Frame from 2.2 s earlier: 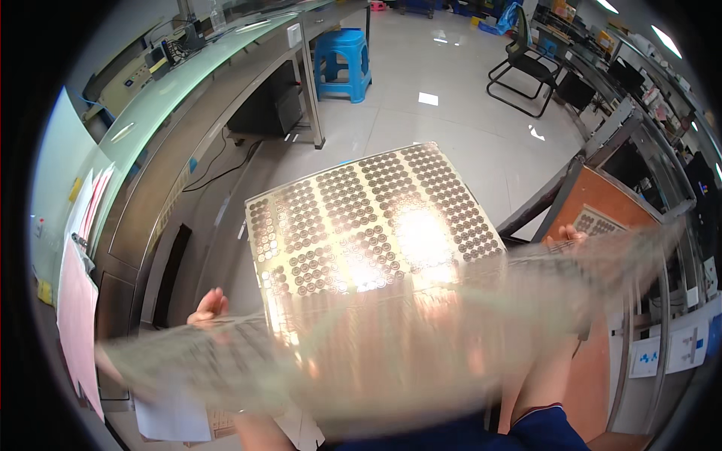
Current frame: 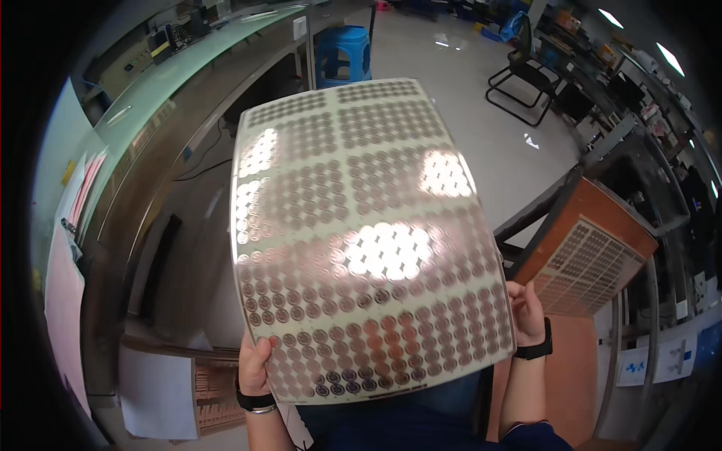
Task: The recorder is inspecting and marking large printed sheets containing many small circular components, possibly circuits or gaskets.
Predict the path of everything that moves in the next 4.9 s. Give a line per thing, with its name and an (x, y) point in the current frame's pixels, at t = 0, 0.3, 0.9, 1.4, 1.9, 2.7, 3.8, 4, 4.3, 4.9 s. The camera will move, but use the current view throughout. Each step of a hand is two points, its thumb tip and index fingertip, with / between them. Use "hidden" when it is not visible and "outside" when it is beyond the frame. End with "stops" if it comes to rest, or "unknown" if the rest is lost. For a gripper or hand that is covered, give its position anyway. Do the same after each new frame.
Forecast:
pale green circuit sheet with copper circles: (367, 242) (392, 248) (393, 230) (421, 231) (561, 240) (581, 338) (579, 267) stops
pale green circuit sheet with copper circles: (366, 231) (366, 231) hidden hidden (284, 247) (378, 233) (361, 245) (356, 245) (356, 233) (401, 275)
left hand: (263, 340)/(263, 309) (243, 329)/(261, 296) (260, 325)/(258, 301) (235, 327)/(236, 308) (306, 337)/(306, 296) (281, 309)/(279, 282) (261, 294)/(264, 286) (260, 295)/(257, 287) (246, 295)/(244, 282) (237, 307)/(244, 293)
right hand: (532, 282)/(493, 285) (511, 277)/(496, 246) (522, 279)/(516, 251) (540, 291)/(540, 260) (595, 333)/(604, 300) (613, 353)/(612, 348) (489, 259)/(490, 243) (488, 260)/(487, 244) (506, 243)/(504, 232) (558, 247)/(549, 237)

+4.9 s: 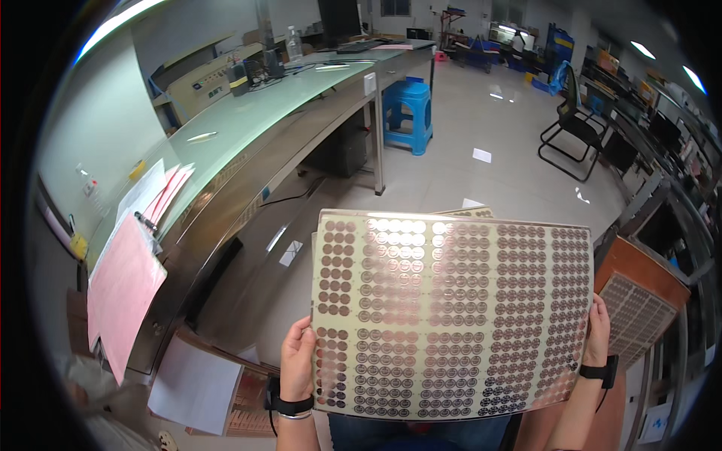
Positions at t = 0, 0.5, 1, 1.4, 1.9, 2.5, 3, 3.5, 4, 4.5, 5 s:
pale green circuit sheet with copper circles: (453, 321) (464, 325) (424, 319) (425, 272) (428, 309) (423, 319) stops
left hand: (307, 327)/(314, 317) (320, 320)/(317, 307) (313, 320)/(328, 299) (384, 348)/(387, 326) (369, 355)/(369, 336) outside outside outside outside outside (334, 381)/(337, 392)
right hand: (594, 304)/(588, 294) (613, 298)/(606, 281) (563, 325)/(544, 320) (519, 348)/(519, 324) (549, 346)/(543, 334) (562, 336)/(559, 326) (549, 334)/(544, 324) (545, 338)/(539, 328) (540, 339)/(534, 329) stops

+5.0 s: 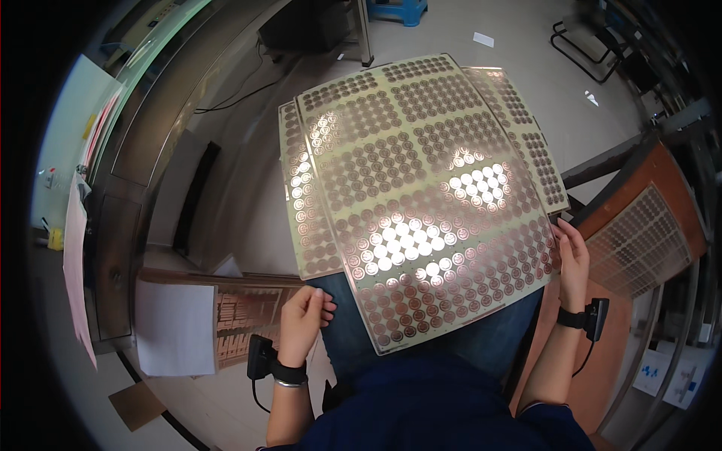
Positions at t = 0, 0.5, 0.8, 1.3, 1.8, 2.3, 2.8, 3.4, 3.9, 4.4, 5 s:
pale green circuit sheet with copper circles: (423, 201) (421, 197) (419, 197) (423, 176) (423, 176) (423, 176) (423, 176) (423, 176) (423, 176) (423, 176) (426, 195)
left hand: (318, 288)/(325, 301) (354, 270)/(343, 279) (341, 266)/(337, 271) (100, 352)/(98, 304) outside/(382, 433) (437, 370)/(440, 336) (450, 290)/(447, 256) (407, 214)/(431, 212) (354, 214)/(373, 207) (334, 269)/(345, 271) (346, 302)/(343, 275)
right hand: (564, 235)/(559, 221) (544, 241)/(540, 223) (538, 240)/(535, 224) (606, 231)/(608, 208) unknown

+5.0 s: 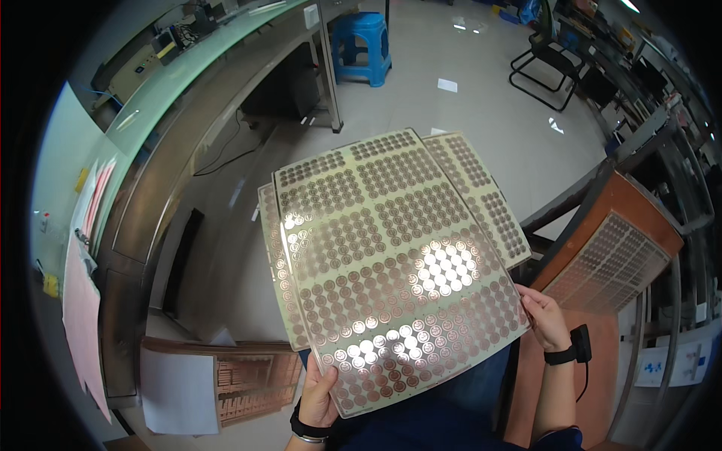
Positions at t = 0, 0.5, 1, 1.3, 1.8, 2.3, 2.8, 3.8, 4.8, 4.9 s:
pale green circuit sheet with copper circles: (395, 271) (437, 258) (428, 221) (429, 253) (425, 250) (423, 272) (396, 280) (376, 268) (390, 263) (392, 266)
slim white pen-like tool: (128, 120) (128, 120) (128, 120) (128, 120) (128, 120) (128, 120) (128, 120) (121, 119) (265, 43) (296, 58)
left hand: (334, 368)/(329, 344) (292, 362)/(302, 331) (284, 329)/(294, 314) (243, 328)/(250, 312) (205, 315)/(207, 300) (232, 309)/(237, 299) (249, 305)/(250, 293) (107, 118)/(109, 113) (208, 13)/(214, 15) (235, 18)/(242, 20)
right hand: (527, 293)/(516, 285) (550, 266)/(534, 250) (548, 285)/(541, 263) (588, 289)/(578, 271) (587, 275)/(583, 255) (570, 305)/(564, 282) (550, 274)/(538, 264) (515, 271)/(513, 257) (512, 275)/(511, 255) (502, 280)/(502, 256)

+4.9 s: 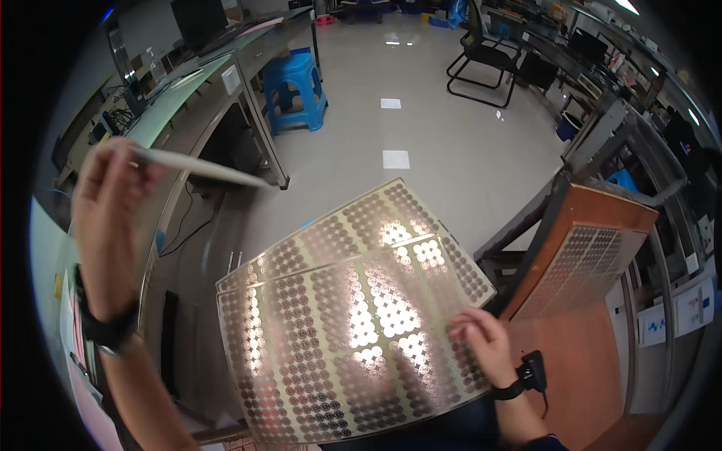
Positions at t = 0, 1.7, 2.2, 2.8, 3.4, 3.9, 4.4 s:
pale green circuit sheet with copper circles: (353, 342) (365, 338) (372, 333) (375, 329) (372, 330) stops
slim white pen-like tool: (201, 167) (467, 355) (460, 358) (459, 360) (462, 357) stops
left hand: (125, 157)/(134, 153) (364, 329)/(358, 302) (368, 297)/(365, 272) stops
right hand: (464, 330)/(460, 307) (456, 352)/(452, 340) (454, 355)/(448, 338) (453, 355)/(448, 340) (455, 353)/(450, 338) stops

